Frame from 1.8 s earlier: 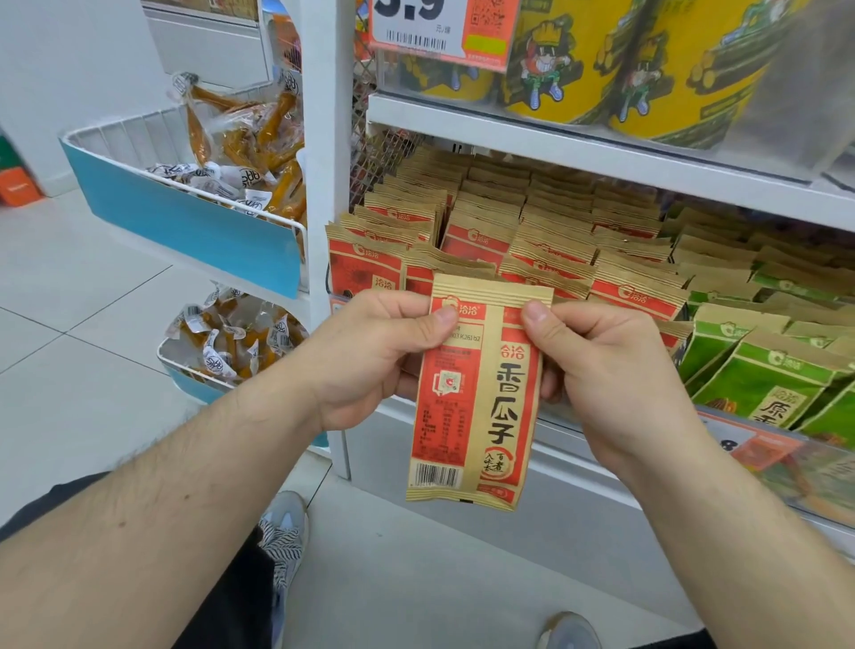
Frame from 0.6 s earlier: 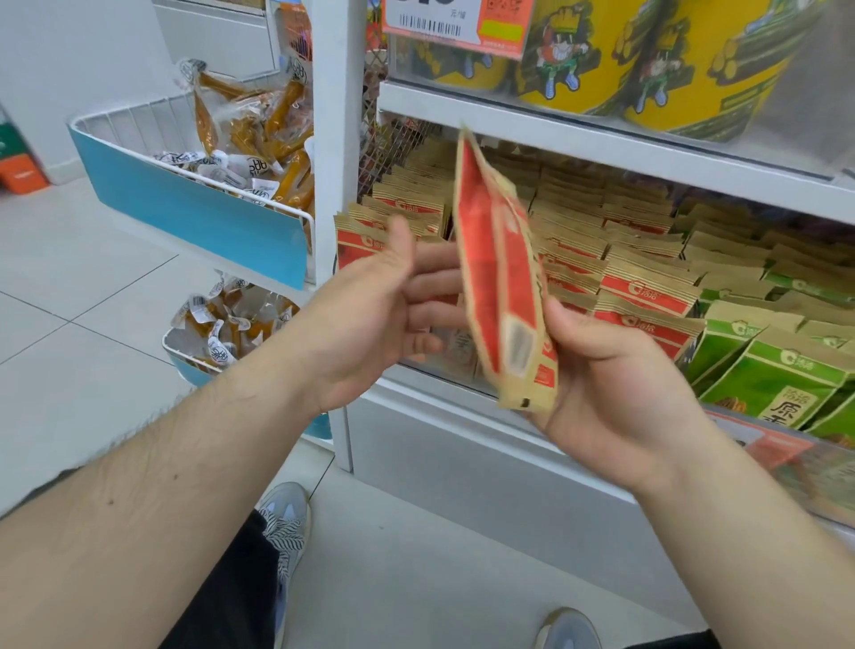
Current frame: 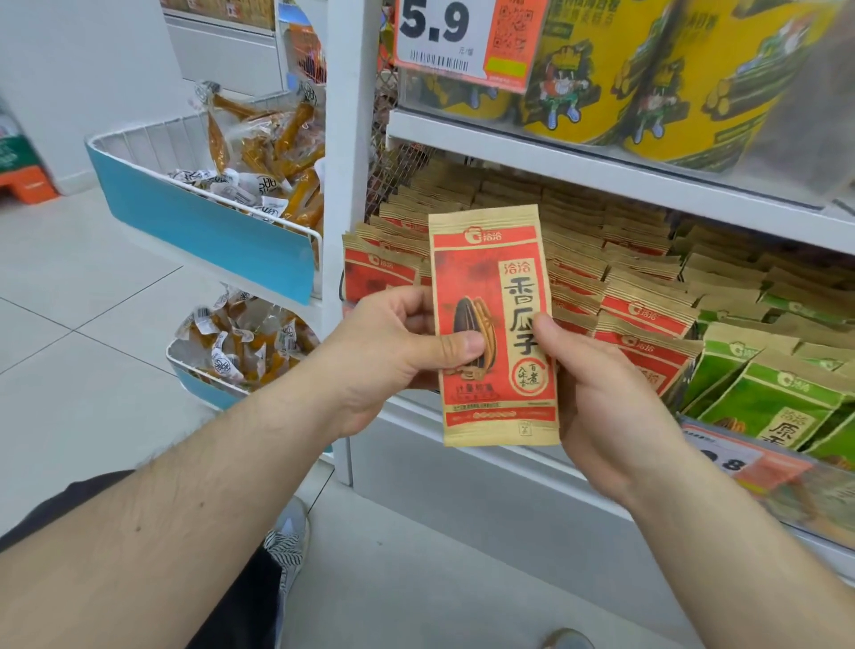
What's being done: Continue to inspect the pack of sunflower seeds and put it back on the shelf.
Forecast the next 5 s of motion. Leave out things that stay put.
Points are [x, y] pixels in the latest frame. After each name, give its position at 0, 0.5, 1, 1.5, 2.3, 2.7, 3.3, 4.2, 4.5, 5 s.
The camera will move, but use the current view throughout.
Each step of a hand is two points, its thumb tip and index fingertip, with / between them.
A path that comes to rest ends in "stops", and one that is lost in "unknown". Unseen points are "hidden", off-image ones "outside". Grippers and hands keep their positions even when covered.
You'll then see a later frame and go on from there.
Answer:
red and tan sunflower seed pack: [493, 325] [525, 355] [629, 142] [523, 197] [477, 265] [467, 261] [472, 259] [468, 255] [471, 255] hidden
red and tan sunflower seed pack: hidden hidden hidden hidden [381, 164] [329, 227] [380, 340] [388, 350] [401, 365] [437, 394]
left hand: [477, 348]/[473, 316] [514, 350]/[508, 328] [476, 296]/[471, 277] [478, 287]/[480, 287] [305, 120]/[318, 121] [255, 132]/[273, 136] [373, 247]/[388, 252] [387, 257]/[399, 258] [404, 279]/[418, 283] [440, 309]/[441, 293]
right hand: [535, 317]/[479, 333] [574, 326]/[555, 339] [660, 144]/[650, 166] [548, 181]/[544, 206] [497, 261]/[493, 257] [492, 270]/[488, 264] [496, 272]/[498, 258] [489, 259]/[482, 246] [482, 279]/[495, 242] [452, 295]/[462, 291]

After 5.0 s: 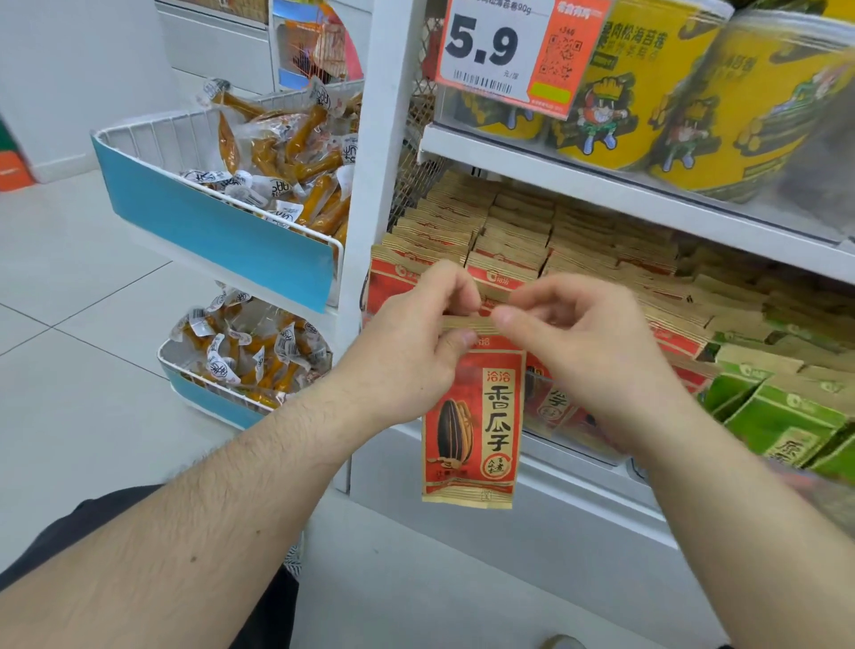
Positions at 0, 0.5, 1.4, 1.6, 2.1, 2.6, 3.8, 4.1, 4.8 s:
red and tan sunflower seed pack: [473, 412] [505, 446] [533, 368] [538, 348] [531, 324] [564, 330] [520, 413] [516, 376] [525, 331]
left hand: [474, 326]/[482, 313] [496, 349]/[493, 346] [502, 337]/[518, 344] [505, 339]/[523, 346] [492, 341]/[515, 330] [497, 305]/[506, 325] [519, 370]/[528, 370] [508, 340]/[520, 342] [511, 317]/[527, 335]
right hand: [490, 314]/[498, 310] [552, 333]/[550, 358] [553, 360]/[545, 400] [546, 365]/[546, 394] [554, 387]/[527, 374] [524, 372]/[485, 390] [584, 324]/[569, 360] [542, 358]/[532, 388] [554, 352]/[529, 373]

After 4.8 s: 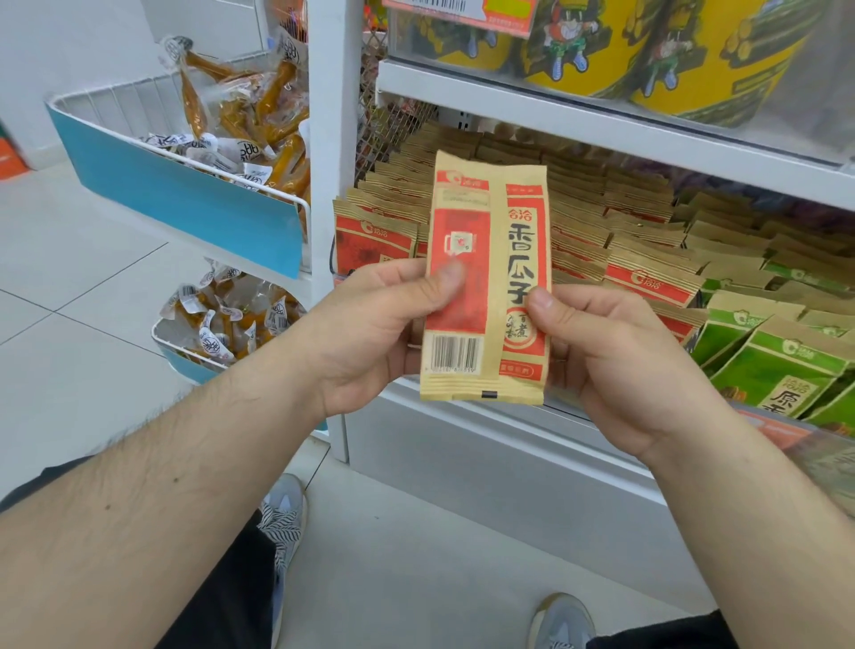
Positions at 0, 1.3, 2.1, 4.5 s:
red and tan sunflower seed pack: [486, 278] [564, 292] [486, 193] hidden
red and tan sunflower seed pack: hidden hidden [457, 287] [359, 392]
left hand: [465, 262]/[492, 285] [460, 231]/[458, 228] [435, 222]/[443, 225] [387, 302]/[398, 314]
right hand: [516, 299]/[494, 325] [597, 252]/[588, 262] [496, 189]/[496, 207] [444, 328]/[438, 341]

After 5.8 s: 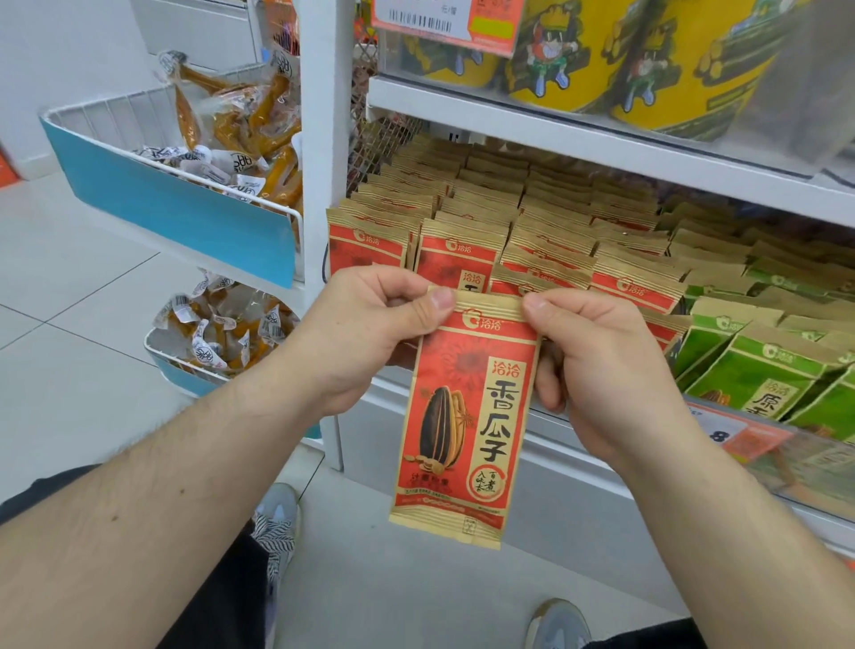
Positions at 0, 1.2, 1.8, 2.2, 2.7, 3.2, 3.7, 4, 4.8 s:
red and tan sunflower seed pack: [468, 416] [467, 282] [471, 337] [458, 336] [478, 389] [468, 334] [530, 298] [486, 295] [494, 209]
left hand: [453, 301]/[459, 316] [431, 279]/[462, 278] [451, 322]/[464, 313] [447, 297]/[449, 286] [461, 331]/[472, 330] [454, 312]/[471, 292] [450, 261]/[471, 289] [463, 306]/[471, 288] [361, 219]/[377, 216]
right hand: [523, 296]/[508, 332] [502, 421]/[465, 331] [442, 387]/[491, 360] [417, 409]/[486, 346] [521, 301]/[513, 329] [500, 337]/[487, 356] [496, 312]/[451, 333] [466, 328]/[432, 331] [522, 198]/[519, 207]

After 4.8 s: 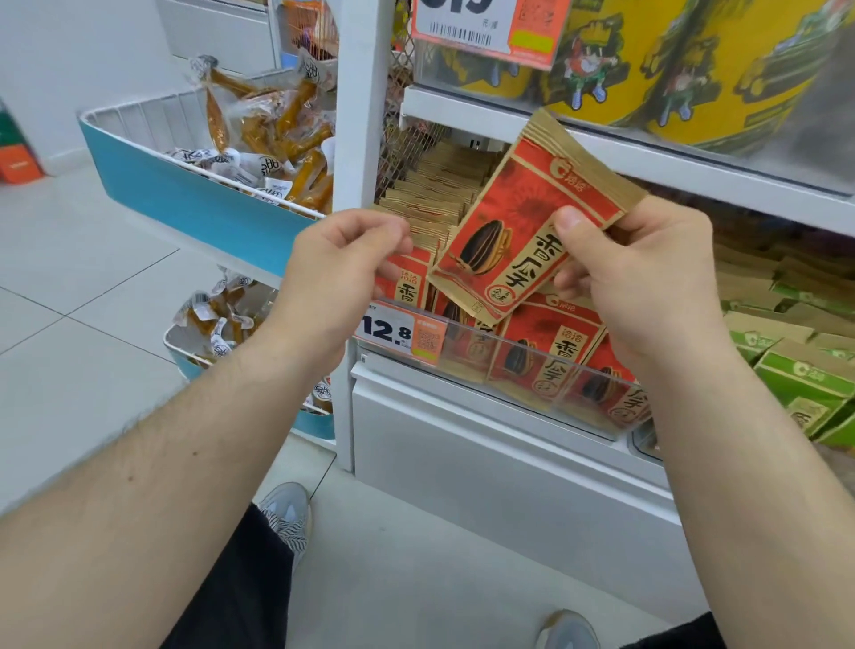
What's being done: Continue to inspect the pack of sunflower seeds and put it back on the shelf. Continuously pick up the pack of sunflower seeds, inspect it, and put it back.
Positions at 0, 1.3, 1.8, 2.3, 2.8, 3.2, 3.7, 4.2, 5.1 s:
red and tan sunflower seed pack: [532, 221] [468, 274] [461, 321] [491, 311] stops
left hand: [393, 226]/[410, 224] [440, 295]/[450, 284] [431, 287]/[449, 279] [468, 259]/[489, 246] [547, 321]/[580, 225] [561, 323]/[572, 254] [561, 321]/[574, 242] [561, 318]/[576, 239] [560, 312]/[574, 243]
right hand: [557, 210]/[555, 218] [482, 257]/[489, 242] [465, 267]/[462, 270] [550, 287]/[560, 253] [546, 320]/[565, 247] [575, 238]/[576, 229] [572, 245]/[573, 259] [546, 219]/[555, 237] [536, 207]/[532, 218]

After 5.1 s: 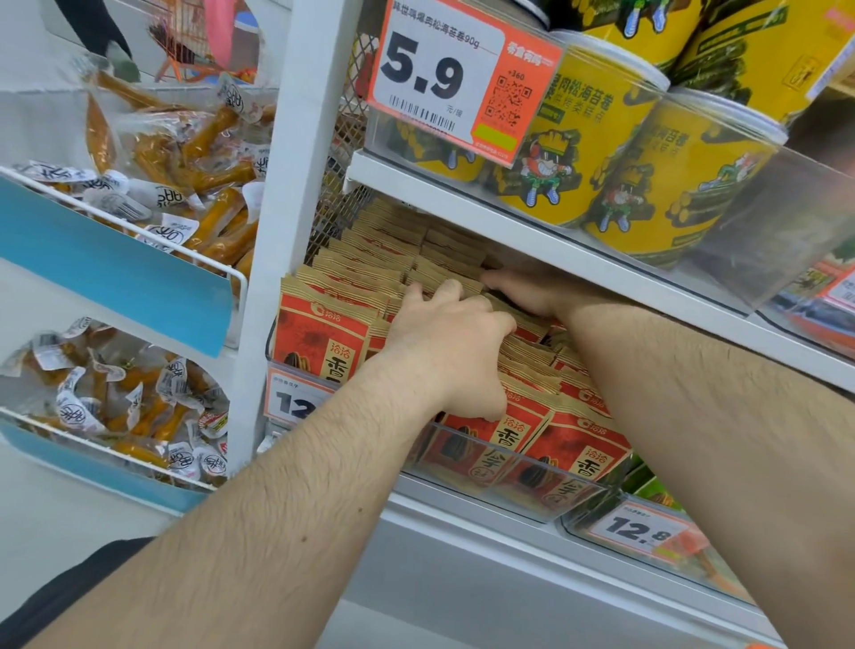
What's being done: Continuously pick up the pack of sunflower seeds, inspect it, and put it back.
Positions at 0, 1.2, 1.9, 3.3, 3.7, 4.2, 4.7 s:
red and tan sunflower seed pack: hidden [544, 355] [590, 483] [604, 464] [613, 409] [632, 435] [576, 413]
left hand: [504, 399]/[515, 324] [520, 363]/[556, 331] [581, 385]/[615, 378] [614, 450]/[610, 437] [611, 455]/[597, 409] [613, 480]/[612, 449] [638, 473]/[619, 456]
right hand: [475, 280]/[469, 287] [527, 433]/[554, 430] [648, 395]/[689, 384] [653, 424]/[626, 447] [663, 476]/[617, 443] [634, 512]/[608, 430] [534, 515]/[578, 394]

